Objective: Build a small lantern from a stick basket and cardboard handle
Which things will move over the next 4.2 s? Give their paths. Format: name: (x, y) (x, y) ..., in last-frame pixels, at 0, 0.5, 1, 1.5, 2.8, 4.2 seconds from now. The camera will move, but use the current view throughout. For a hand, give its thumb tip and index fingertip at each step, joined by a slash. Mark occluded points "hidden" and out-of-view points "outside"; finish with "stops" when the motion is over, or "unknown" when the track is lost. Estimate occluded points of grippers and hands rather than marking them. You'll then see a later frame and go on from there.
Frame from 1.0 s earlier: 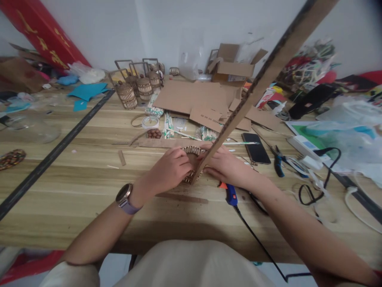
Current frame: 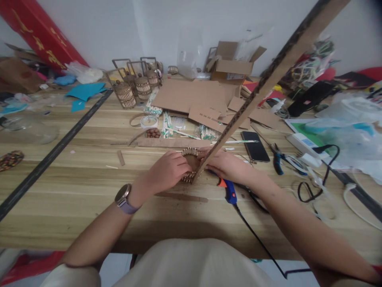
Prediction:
long cardboard handle strip: (259, 92) (262, 93) (267, 97) (270, 98) (264, 96) (268, 79)
left hand: (188, 171)/(188, 173) (189, 171)/(189, 173) (185, 172)/(191, 153) (191, 184)/(180, 145) (191, 180)/(186, 148) (210, 172)/(221, 162)
right hand: (205, 165)/(197, 168) (204, 168)/(196, 168) (204, 170)/(196, 169) (203, 169)/(197, 172) (205, 167)/(197, 169) (216, 157)/(205, 158)

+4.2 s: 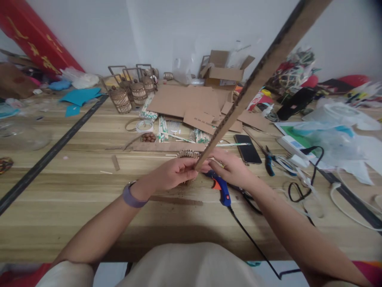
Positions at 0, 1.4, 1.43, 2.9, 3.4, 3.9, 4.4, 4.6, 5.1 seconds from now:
round stick basket: (189, 163) (189, 163) (189, 163) (193, 168) (178, 166) (168, 170) stops
long cardboard handle strip: (252, 88) (258, 79) (257, 79) (203, 102) (188, 129) (186, 139) (176, 143) stops
left hand: (203, 175)/(213, 165) (202, 164)/(205, 160) (202, 163)/(205, 160) (197, 152)/(197, 163) (168, 144)/(163, 157) (156, 144)/(146, 156) stops
right hand: (209, 160)/(199, 162) (202, 160)/(195, 159) (201, 160)/(195, 159) (199, 146)/(197, 149) (192, 159)/(185, 160) (186, 175)/(181, 173) (202, 140)/(194, 131) (199, 139)/(191, 135) (199, 138)/(193, 138)

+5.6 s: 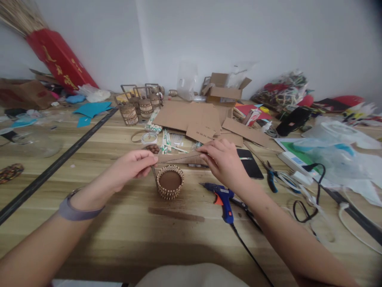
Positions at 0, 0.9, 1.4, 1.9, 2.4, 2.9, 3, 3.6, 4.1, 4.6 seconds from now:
left hand: (161, 158)/(148, 169) (161, 157)/(152, 167) (187, 149)/(174, 157) (193, 153)/(184, 159) (195, 155)/(183, 157) (196, 155)/(181, 155) (198, 155)/(182, 156) (198, 153)/(184, 159) (187, 145)/(183, 151) (153, 144)/(157, 143)
right hand: (202, 153)/(196, 152) (201, 153)/(196, 152) (202, 153)/(197, 151) (200, 154)/(197, 151) (199, 153)/(196, 152) (197, 154)/(192, 154) (196, 155)/(192, 154) (192, 157)/(190, 158) (190, 159)/(188, 159) (190, 162)/(189, 162)

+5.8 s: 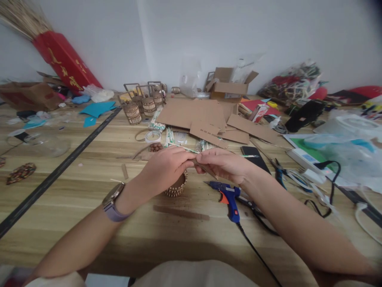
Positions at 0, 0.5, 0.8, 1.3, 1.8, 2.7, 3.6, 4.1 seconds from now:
long cardboard handle strip: (196, 161) (195, 160) (192, 159) (190, 159) (189, 159) (189, 162) stops
short cardboard strip: (181, 213) (181, 213) (181, 213) (181, 213) (181, 213) (182, 225) (192, 163) (191, 168)
left hand: (192, 159)/(197, 161) (192, 158)/(197, 160) (188, 154)/(194, 157) (189, 153)/(195, 155) (189, 158)/(190, 162) (190, 157)/(188, 162) (189, 158)/(188, 162) (189, 156)/(188, 158)
right hand: (193, 159)/(197, 169) (195, 159)/(197, 165) (192, 157)/(194, 163) (190, 157)/(185, 155) (194, 155)/(195, 157) (206, 221)/(206, 225) (193, 178)/(190, 177) (190, 183)/(185, 182)

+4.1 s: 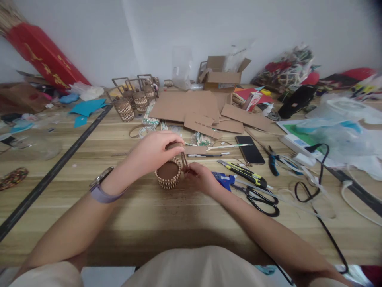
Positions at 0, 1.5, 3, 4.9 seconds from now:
long cardboard handle strip: (182, 155) (182, 156) (180, 158) (164, 153)
left hand: (182, 147)/(182, 150) (182, 149)/(182, 153) (179, 152)/(178, 157) unknown
right hand: (187, 175)/(182, 174) (180, 177)/(179, 175) (178, 176)/(178, 172) (177, 173)/(178, 171)

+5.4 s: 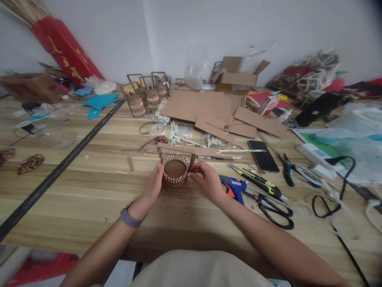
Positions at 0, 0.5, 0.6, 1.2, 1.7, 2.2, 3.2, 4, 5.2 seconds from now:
round stick basket: hidden hidden (176, 170) (176, 166) (180, 162) (180, 161) (175, 169) stops
long cardboard handle strip: (176, 151) (177, 149) (177, 149) (177, 149) (178, 149) (178, 149) (181, 151) (190, 145) (190, 145)
short cardboard strip: (193, 163) (193, 163) (193, 162) (194, 163) (194, 163) (194, 163) (178, 205) (200, 215) (222, 190)
black-handled scissors: (270, 207) (270, 207) (270, 207) (270, 207) (270, 207) (270, 207) (270, 207) (267, 206) (244, 233)
right hand: (188, 173)/(189, 171) (188, 173)/(190, 172) (188, 173)/(190, 172) (188, 173)/(190, 172) (190, 173)/(191, 172) (191, 172)/(192, 172) (200, 171)/(202, 169) (269, 206)/(266, 206) (227, 233)/(227, 223)

